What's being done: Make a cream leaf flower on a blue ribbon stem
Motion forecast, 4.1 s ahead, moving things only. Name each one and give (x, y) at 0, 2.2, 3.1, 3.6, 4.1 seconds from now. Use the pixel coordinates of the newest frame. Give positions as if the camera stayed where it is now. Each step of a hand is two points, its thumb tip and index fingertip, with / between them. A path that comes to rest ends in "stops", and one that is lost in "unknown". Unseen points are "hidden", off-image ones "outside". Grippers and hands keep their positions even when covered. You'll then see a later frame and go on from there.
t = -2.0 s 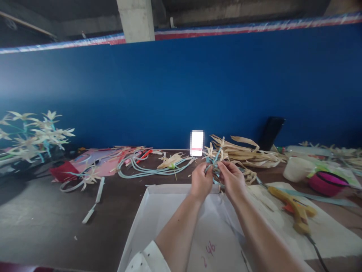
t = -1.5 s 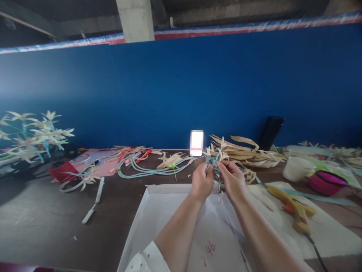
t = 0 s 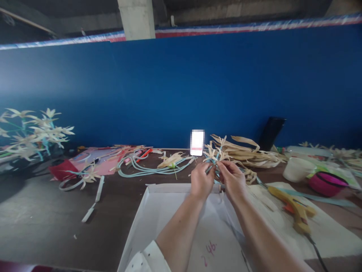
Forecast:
yellow hot glue gun: (295, 207) (295, 206) (290, 189) (261, 182) (252, 179)
light blue ribbon: (217, 180) (229, 182) stops
right hand: (219, 163)/(218, 163) (292, 210)/(311, 229) (271, 198)/(272, 195) (250, 190)/(248, 194) (241, 187)/(248, 202)

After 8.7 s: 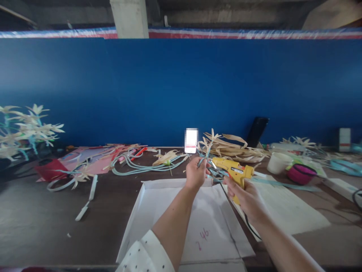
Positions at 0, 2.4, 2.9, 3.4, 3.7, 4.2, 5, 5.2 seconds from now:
cream leaf flower sprig with blue stem: (208, 151) (199, 146) (200, 148) stops
yellow hot glue gun: (236, 171) (278, 190) stops
light blue ribbon: (218, 174) (203, 166) (213, 167) (203, 165) (204, 166) (205, 167) stops
left hand: (206, 159)/(209, 164) (195, 158)/(198, 156) (196, 160)/(199, 158) (197, 160)/(199, 158) (199, 160)/(200, 159) (200, 162)/(201, 159) stops

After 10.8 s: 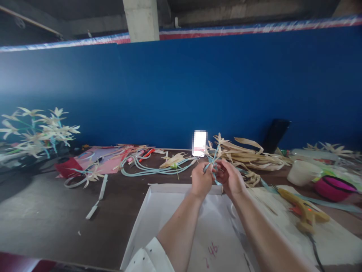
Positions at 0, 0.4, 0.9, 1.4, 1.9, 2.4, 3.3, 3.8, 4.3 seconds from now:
cream leaf flower sprig with blue stem: (214, 156) (214, 156) (215, 155) (216, 156) (217, 156) (219, 156) (223, 157) stops
right hand: (223, 160)/(217, 161) (218, 162)/(216, 164) (216, 165)/(214, 162) (215, 165)/(213, 162) (216, 165)/(215, 163) (219, 165)/(218, 164) (219, 164)/(220, 168) stops

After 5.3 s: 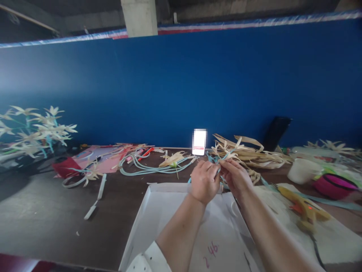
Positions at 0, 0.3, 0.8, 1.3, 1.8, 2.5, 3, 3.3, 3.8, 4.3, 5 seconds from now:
cream leaf flower sprig with blue stem: (227, 155) (226, 156) (225, 156) (224, 154) (223, 152) (217, 150) (217, 150) (218, 151) (221, 152) stops
light blue ribbon: (221, 178) (221, 178) (219, 177) (218, 185) (217, 181) (215, 179) (215, 179) (217, 180) (219, 182) (218, 185) (215, 187)
left hand: (218, 171)/(221, 167) (218, 172)/(220, 170) (223, 173)/(221, 169) (213, 164)/(214, 163) (212, 162)/(214, 162) (207, 161)/(209, 160) (207, 161)/(209, 161) (209, 161)/(211, 161) (213, 161)/(214, 163) stops
right hand: (220, 161)/(222, 163) (220, 162)/(223, 165) (219, 161)/(221, 164) (219, 160)/(218, 163) (220, 159)/(221, 154) (215, 162)/(217, 157) (215, 162)/(214, 161) (216, 163)/(215, 161) (217, 162)/(214, 158) (217, 161)/(215, 159) (218, 162)/(219, 156)

